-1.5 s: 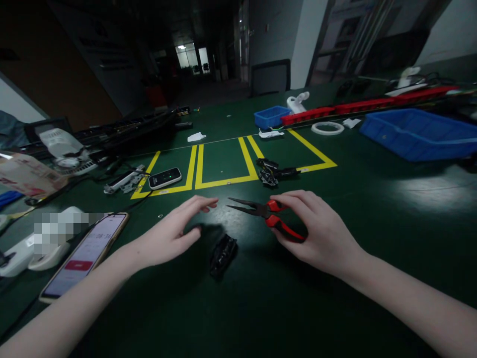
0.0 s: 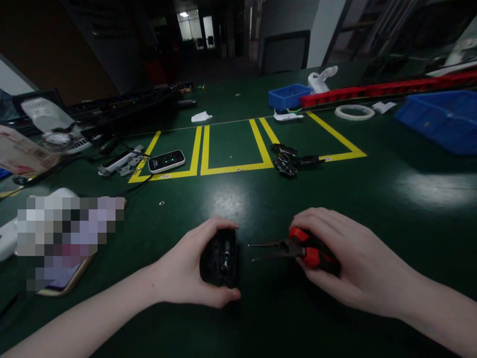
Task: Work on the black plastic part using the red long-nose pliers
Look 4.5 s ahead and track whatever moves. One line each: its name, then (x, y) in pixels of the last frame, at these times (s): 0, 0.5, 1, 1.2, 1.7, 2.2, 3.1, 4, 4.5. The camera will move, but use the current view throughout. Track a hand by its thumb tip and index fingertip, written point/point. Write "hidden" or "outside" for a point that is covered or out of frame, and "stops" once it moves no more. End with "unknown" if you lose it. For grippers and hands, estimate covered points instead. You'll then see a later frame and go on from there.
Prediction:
red long-nose pliers: (298, 249) (292, 260) (300, 266) (296, 264) (287, 263) (286, 265) (290, 263) (293, 261) (287, 251)
black plastic part: (223, 259) (227, 277) (229, 282) (230, 285) (232, 284) (233, 281) (236, 281) stops
left hand: (233, 292)/(238, 229) (245, 326)/(243, 241) (246, 328)/(245, 240) (248, 329)/(247, 241) (248, 333)/(249, 243) (250, 334)/(249, 244) (249, 326)/(255, 242) (248, 335)/(253, 243) (249, 335)/(255, 240)
right hand: (303, 256)/(291, 235) (292, 278)/(284, 235) (287, 279)/(295, 252) (284, 283)/(292, 254) (279, 283)/(285, 252) (276, 283)/(284, 256) (299, 264)/(291, 258) (293, 266)/(293, 264) (286, 256)/(282, 245)

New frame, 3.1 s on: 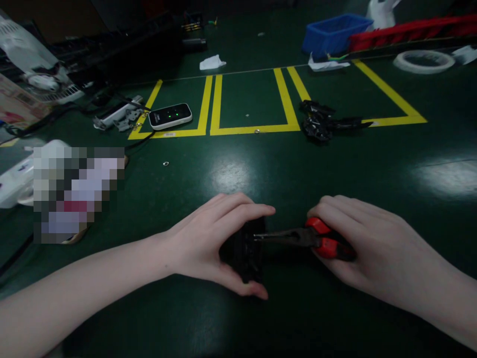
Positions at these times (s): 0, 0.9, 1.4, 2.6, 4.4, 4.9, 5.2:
red long-nose pliers: (313, 238) (318, 237) (313, 225) hidden hidden hidden hidden
black plastic part: (248, 250) (246, 247) (249, 249) (245, 230) (236, 213) stops
left hand: (264, 295)/(279, 213) (267, 307)/(275, 214) (266, 306)/(279, 211) (254, 255)/(271, 188) (250, 238)/(227, 205) (249, 232)/(239, 204) (248, 229)/(228, 211)
right hand: (324, 240)/(316, 233) (318, 241)/(318, 240) (310, 230)/(308, 219) unknown

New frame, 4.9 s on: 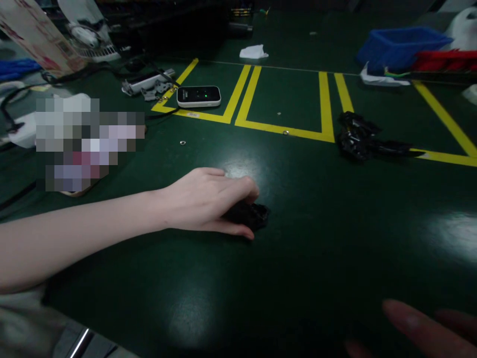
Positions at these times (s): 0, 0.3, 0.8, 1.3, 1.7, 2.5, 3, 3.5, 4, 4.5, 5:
red long-nose pliers: hidden hidden (330, 250) (332, 251) (327, 250) (326, 250) (324, 252) (321, 249) (318, 253) (337, 238) (342, 238)
black plastic part: (248, 214) (249, 210) (245, 225) (244, 229) (245, 229) (244, 236) (241, 235) (242, 232) (245, 233) (260, 214) (267, 218)
left hand: (254, 235)/(249, 202) (254, 230)/(235, 207) (258, 254)/(263, 215) (257, 262)/(264, 222) (257, 264)/(264, 224) (256, 273)/(260, 233) (253, 274)/(262, 242) (255, 269)/(261, 229) (251, 277)/(285, 213) (258, 234)/(271, 200) (254, 230)/(266, 217)

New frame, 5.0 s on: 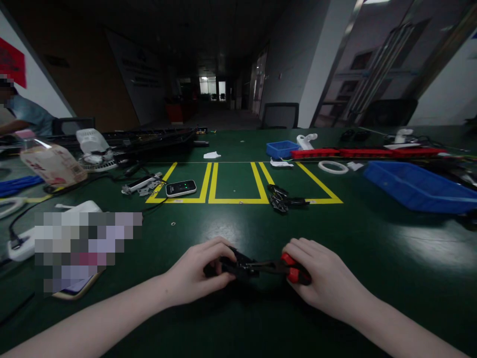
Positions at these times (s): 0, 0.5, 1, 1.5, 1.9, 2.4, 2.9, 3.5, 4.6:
red long-nose pliers: (285, 267) (285, 268) (290, 263) (290, 264) (285, 272) (284, 272) (281, 277) stops
black plastic part: (237, 266) (235, 267) (240, 257) (240, 262) (236, 271) (236, 273) (233, 282) (229, 284) (227, 273)
left hand: (231, 277)/(236, 265) (232, 277)/(233, 266) (223, 256)/(229, 237) (229, 259)/(232, 250) (229, 267)/(231, 262) (231, 258)/(234, 263) (246, 308)/(246, 275) (244, 307)/(244, 282) (241, 299)/(240, 266)
right hand: (294, 272)/(284, 264) (291, 272)/(284, 265) (297, 267)/(289, 259) (300, 269)/(288, 257) (296, 274)/(285, 264) (294, 276)/(284, 267) (290, 280)/(281, 271) (288, 282)/(277, 273) (279, 282)/(279, 278)

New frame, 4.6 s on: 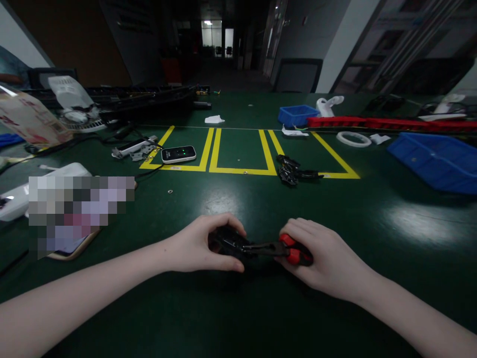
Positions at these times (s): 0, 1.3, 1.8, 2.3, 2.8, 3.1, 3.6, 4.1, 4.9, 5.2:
red long-nose pliers: (284, 250) (276, 182) (289, 181) (304, 180) (268, 226) (263, 228) (261, 233) (259, 231) (258, 231) (257, 229)
black plastic part: (230, 245) (234, 229) (230, 220) (224, 225) (226, 232) (228, 232) (229, 235) (228, 236) (228, 235) (226, 231)
left hand: (245, 272)/(244, 238) (235, 248)/(238, 219) (228, 210)/(242, 199) (236, 262)/(239, 199) (243, 268)/(241, 208) (243, 269)/(241, 212) (243, 273)/(242, 215) (246, 271)/(241, 214) (248, 267)/(241, 213) (245, 256)/(237, 210)
right hand: (283, 255)/(285, 251) (279, 185)/(259, 179) (282, 179)/(275, 186) (282, 180)/(284, 192) (259, 216)/(261, 217) (258, 219)/(259, 218) (255, 223)/(258, 224) stops

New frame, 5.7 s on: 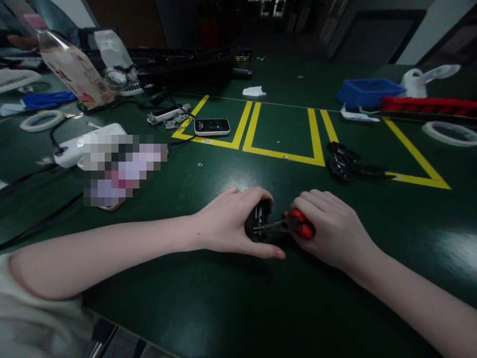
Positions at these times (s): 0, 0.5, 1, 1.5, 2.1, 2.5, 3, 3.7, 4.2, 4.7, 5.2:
black plastic part: (258, 221) (258, 217) (258, 222) (260, 218) (260, 219) (259, 220) (259, 225) (259, 230) stops
left hand: (286, 260)/(272, 207) (284, 256)/(276, 197) (287, 264)/(273, 209) (282, 258)/(276, 200) (282, 254)/(283, 185) (270, 241)/(285, 200) (278, 248)/(281, 218) (278, 256)/(272, 233) (278, 255)/(273, 234) (276, 257)/(278, 230) (277, 258)/(280, 230)
right hand: (292, 218)/(295, 221) (294, 217)/(295, 219) (292, 219)/(295, 221) (292, 218)/(295, 220) (294, 217)/(297, 219) (295, 217)/(297, 220) (294, 216)/(296, 219) (291, 219)/(296, 222) (289, 226)/(296, 228) (292, 225)/(298, 230) (295, 228)/(300, 231)

